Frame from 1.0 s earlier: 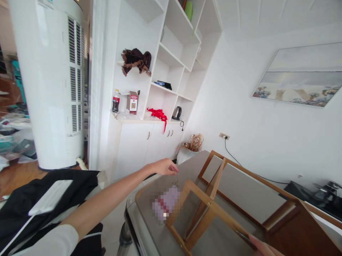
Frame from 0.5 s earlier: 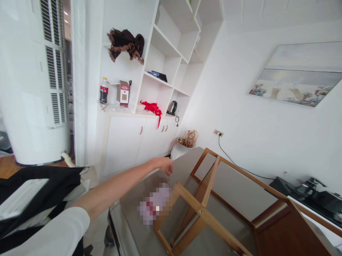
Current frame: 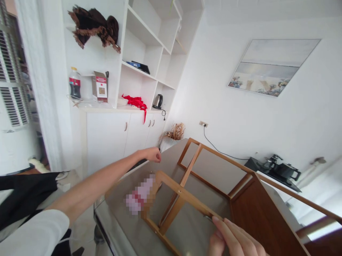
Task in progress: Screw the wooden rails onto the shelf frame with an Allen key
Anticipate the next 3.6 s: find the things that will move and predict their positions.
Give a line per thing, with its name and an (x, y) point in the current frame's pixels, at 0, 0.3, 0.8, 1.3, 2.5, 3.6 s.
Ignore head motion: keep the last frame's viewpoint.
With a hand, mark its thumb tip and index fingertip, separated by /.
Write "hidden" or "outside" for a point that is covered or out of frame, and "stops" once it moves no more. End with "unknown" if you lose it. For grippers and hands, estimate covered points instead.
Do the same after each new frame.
silver Allen key: hidden outside outside outside (175, 225) hidden
small metal screw: hidden (157, 134) outside outside outside outside
left hand: (163, 160)/(163, 159) (155, 138)/(153, 137) outside outside outside outside

